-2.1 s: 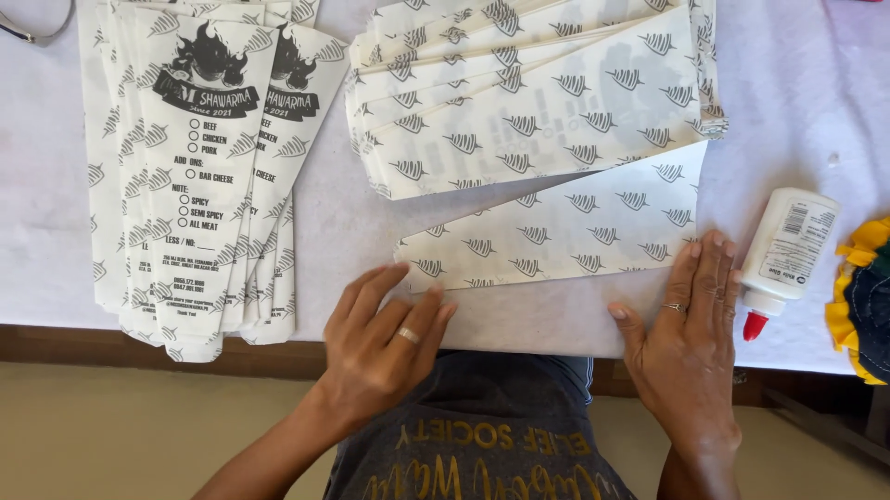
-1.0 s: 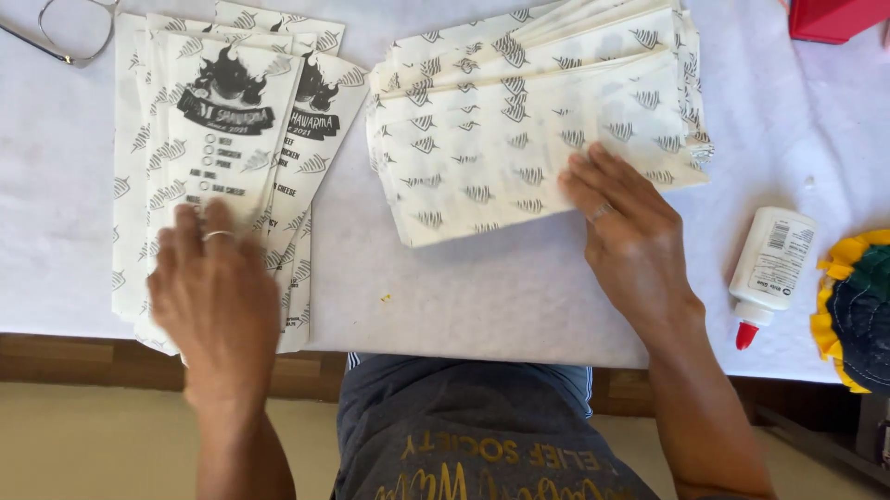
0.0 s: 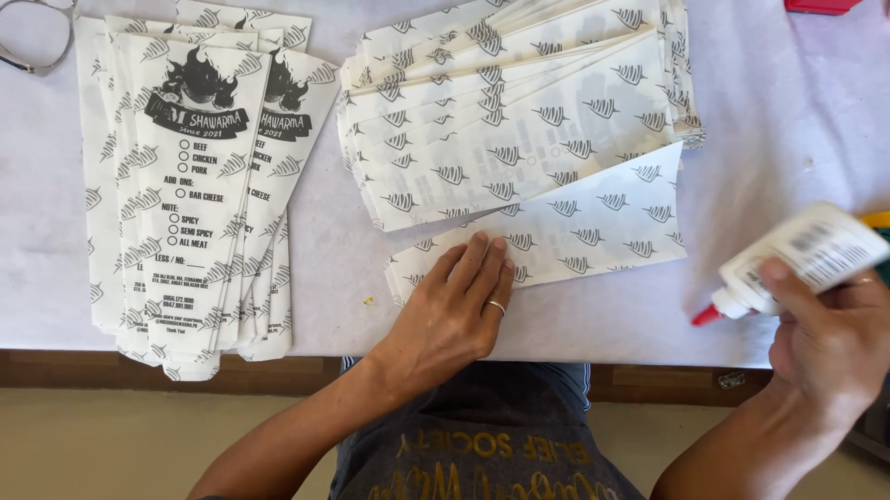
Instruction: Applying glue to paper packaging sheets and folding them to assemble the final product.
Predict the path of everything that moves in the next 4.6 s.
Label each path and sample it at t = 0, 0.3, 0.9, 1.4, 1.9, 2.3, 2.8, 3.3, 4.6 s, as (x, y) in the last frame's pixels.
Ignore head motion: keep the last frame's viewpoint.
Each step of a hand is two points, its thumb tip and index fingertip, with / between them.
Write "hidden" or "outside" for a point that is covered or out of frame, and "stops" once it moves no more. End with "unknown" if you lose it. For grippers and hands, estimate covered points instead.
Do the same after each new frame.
white glue bottle with red nozzle: (800, 261) (790, 292) (808, 284) (762, 272) (526, 292) (646, 269) (776, 258) stops
printed paper shawarma wrapper: (549, 236) (548, 235) (559, 238) (556, 238) (555, 227) (542, 233) (545, 236) (547, 235) (344, 144)
left hand: (502, 285)/(507, 260) (491, 271)/(500, 265) (491, 249)/(482, 257) (490, 243)/(477, 256) (487, 222)/(483, 235) (480, 245)/(485, 257) (504, 297)/(508, 286) (415, 334)/(450, 303) (256, 254)/(269, 224)
right hand: (772, 265)/(793, 251) (772, 305)/(832, 262) (799, 293)/(861, 258) (750, 286)/(802, 260) (525, 311)/(549, 272) (652, 278)/(671, 267) (694, 268)/(686, 265) (626, 296)/(642, 245) (618, 196)/(618, 163)

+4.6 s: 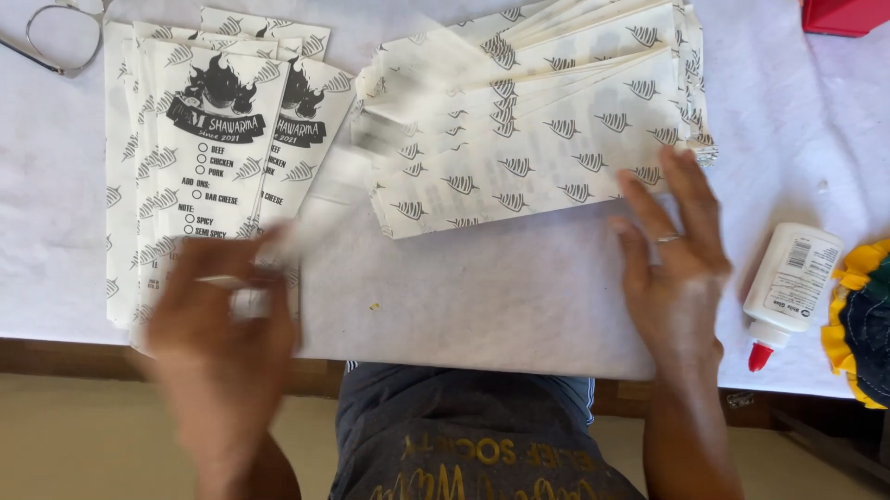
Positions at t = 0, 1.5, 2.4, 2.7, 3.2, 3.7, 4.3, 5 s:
white glue bottle with red nozzle: (788, 285) (730, 315) (823, 314) (734, 308) (511, 306) (793, 294) (802, 303) (802, 303)
printed paper shawarma wrapper: (355, 153) (267, 197) stops
printed paper shawarma wrapper: (535, 150) (583, 252) (580, 250) (581, 249) (582, 239) (564, 245) (565, 255) (579, 261)
left hand: (265, 258)/(279, 229) (513, 260)/(495, 268) (514, 255)/(488, 266) (512, 246)/(493, 258) (508, 228)/(507, 234) (507, 337)/(523, 283) (443, 347)/(450, 309) (524, 294)/(495, 245)
right hand: (624, 211)/(624, 179) (712, 328)/(747, 303) (827, 315)/outside (717, 319)/(769, 292) (487, 321)/(518, 279) (812, 287)/(832, 274) (630, 346)/(689, 283) (703, 217)/(716, 198)

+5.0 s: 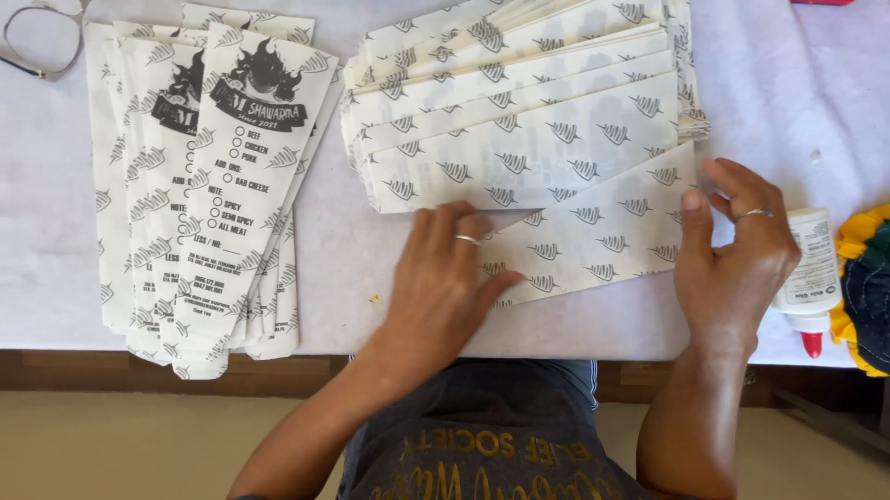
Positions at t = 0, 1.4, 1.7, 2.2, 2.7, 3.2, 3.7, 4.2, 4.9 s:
white glue bottle with red nozzle: (809, 271) (809, 271) (796, 277) (708, 294) (823, 295) (783, 289) (546, 272) (782, 252) (820, 272)
printed paper shawarma wrapper: (577, 239) (209, 214) stops
printed paper shawarma wrapper: (528, 150) (576, 213) (573, 223) (583, 225) (587, 226) (581, 224) (579, 222) (559, 227) (569, 221)
left hand: (523, 276)/(492, 228) (535, 255)/(544, 215) (527, 254)/(536, 230) (510, 225)/(528, 227) (529, 218)/(531, 206) (537, 210)/(532, 201) (545, 194)/(521, 207) (525, 274)/(551, 239) (533, 255)/(519, 208)
right hand: (698, 190)/(711, 170) (778, 271)/(831, 230) (759, 285)/(814, 270) (679, 309)/(742, 288) (821, 303)/(875, 286) (767, 295)/(850, 266) (538, 293)/(577, 255) (804, 260)/(803, 267) (620, 332)/(675, 260)

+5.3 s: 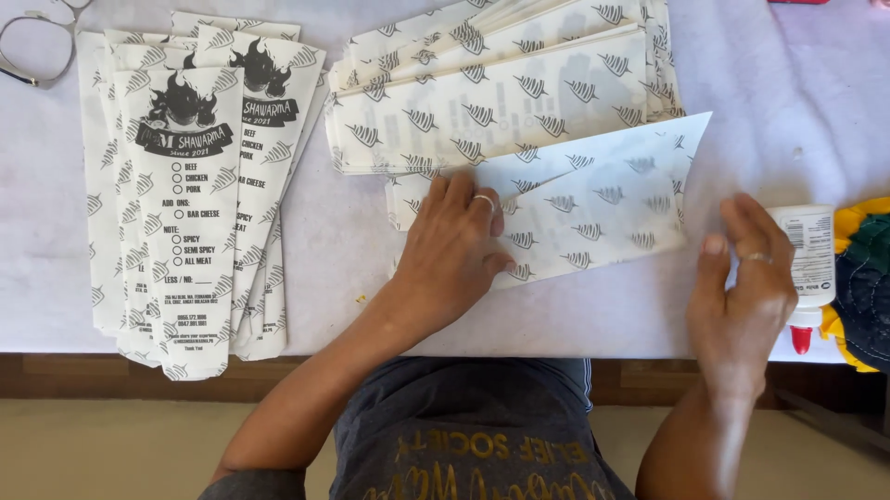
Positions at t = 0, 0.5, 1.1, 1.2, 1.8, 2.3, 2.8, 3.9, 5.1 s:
white glue bottle with red nozzle: (805, 267) (805, 267) (805, 267) (805, 267) (792, 282) (806, 308) (701, 294) (755, 284) (777, 245)
printed paper shawarma wrapper: (563, 222) (575, 221) (121, 183) (131, 163) (177, 208) stops
printed paper shawarma wrapper: (535, 169) (535, 169) (552, 220) (547, 220) (547, 217) (549, 219) (551, 216) (558, 215) (532, 222)
left hand: (506, 266)/(488, 227) (495, 260)/(495, 228) (47, 299)/(39, 224) (88, 303)/(89, 234) (505, 268)/(501, 231) (499, 249)/(508, 230) (488, 225)/(501, 230) (508, 192)/(482, 214) (483, 290)/(507, 242)
right hand: (718, 238)/(732, 207) (691, 196)/(714, 156) (673, 217)/(703, 184) (682, 213)/(720, 182) (761, 282)/(819, 269) (824, 308)/(858, 266) (681, 306)/(734, 282) (730, 288)/(799, 271) (791, 246)/(833, 227)

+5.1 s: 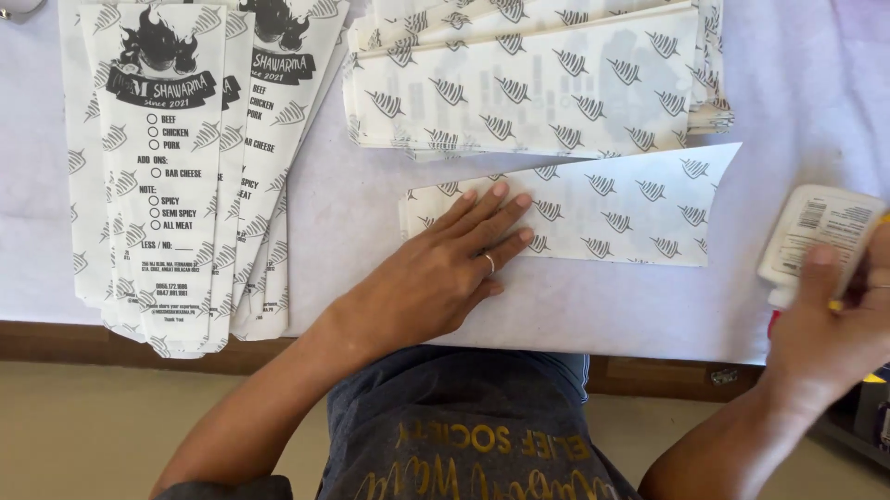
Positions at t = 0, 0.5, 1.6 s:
printed paper shawarma wrapper: (577, 211) (575, 211) (137, 148)
left hand: (502, 279)/(533, 229) (428, 306)/(429, 254) (143, 211)/(73, 205)
right hand: (821, 251)/(869, 234) (601, 325)/(657, 252) (592, 166)/(597, 100)

